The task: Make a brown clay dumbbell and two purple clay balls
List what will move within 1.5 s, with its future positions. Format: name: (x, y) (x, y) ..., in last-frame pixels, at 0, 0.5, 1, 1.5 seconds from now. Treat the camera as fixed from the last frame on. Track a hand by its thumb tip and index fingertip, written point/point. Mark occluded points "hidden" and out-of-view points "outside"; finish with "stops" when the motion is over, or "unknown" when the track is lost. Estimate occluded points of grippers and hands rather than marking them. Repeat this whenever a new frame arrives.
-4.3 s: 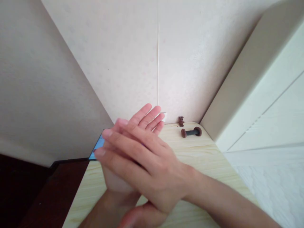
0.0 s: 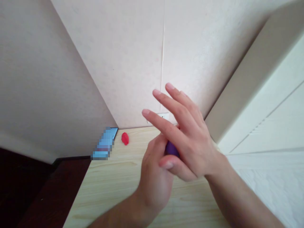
larger purple clay ball: (171, 149) (153, 131) (150, 135) (151, 136)
smaller purple clay ball: hidden (161, 150) (160, 149) (163, 140)
right hand: (156, 165)/(141, 116) (163, 123)/(155, 100) (159, 154)/(159, 141) (162, 143)/(159, 140)

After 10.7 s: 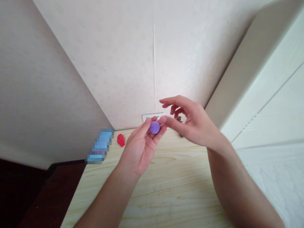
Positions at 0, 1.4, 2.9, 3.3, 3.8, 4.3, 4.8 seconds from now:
larger purple clay ball: (154, 127) (145, 136) stops
red clay lump: (121, 140) (121, 140) hidden (139, 129) (145, 137) (159, 147) (158, 158)
left hand: (151, 118)/(156, 117) (145, 139)/(146, 131) (128, 134)/(129, 128) (143, 122)/(143, 128) (144, 118)/(143, 135) (163, 147)/(161, 142) (160, 157)/(160, 154)
right hand: (161, 118)/(159, 104) (154, 137)/(151, 131) (153, 137)/(152, 129) (148, 132)/(147, 123) (148, 136)/(143, 130) (159, 150)/(159, 146) (160, 159)/(159, 157)

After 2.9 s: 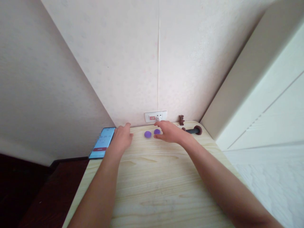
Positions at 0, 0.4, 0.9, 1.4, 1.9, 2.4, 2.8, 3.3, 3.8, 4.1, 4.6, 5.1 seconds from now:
red clay lump: hidden (142, 127) (148, 135) (163, 145) (162, 157) (160, 156) (158, 153) (157, 155) (157, 151) (156, 151) (157, 156) (158, 152)
left hand: (130, 132)/(131, 126) (146, 120)/(145, 127) (148, 116)/(146, 133) (166, 146)/(165, 140) (163, 156)/(163, 152) (158, 153)/(157, 148) (161, 155)/(156, 148) (157, 152)/(157, 147) (158, 153)/(156, 150) (157, 153)/(156, 151) (158, 154)/(160, 154) (156, 151)/(159, 150)
right hand: (155, 135)/(154, 127) (151, 130)/(150, 121) (151, 134)/(146, 128) (162, 148)/(163, 144) (163, 157)/(162, 155) (163, 153)/(161, 153) (157, 157)/(159, 154) (159, 151)/(159, 153) (160, 151)/(163, 145) (158, 155)/(160, 146) (160, 153)/(157, 155) (164, 148)/(162, 152)

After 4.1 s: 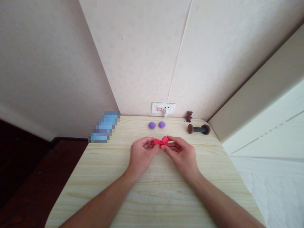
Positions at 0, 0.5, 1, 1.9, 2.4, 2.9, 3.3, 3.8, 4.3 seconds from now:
red clay lump: (161, 142) (163, 148) (165, 144) (163, 145) (163, 146) (162, 149) (163, 151) (166, 155) (168, 148)
left hand: (162, 145)/(160, 142) (163, 145)/(165, 146) (162, 142)/(165, 142) (163, 146)/(164, 147) (162, 144)/(160, 140) (159, 142)/(162, 143) (162, 144)/(163, 145) (165, 145)/(166, 149) (169, 152)/(164, 145)
right hand: (163, 147)/(165, 138) (166, 145)/(162, 147) (171, 140)/(167, 144) (166, 143)/(163, 147) (166, 144)/(163, 145) (165, 144)/(162, 149) (165, 146)/(164, 145) (169, 142)/(169, 150) (171, 140)/(171, 141)

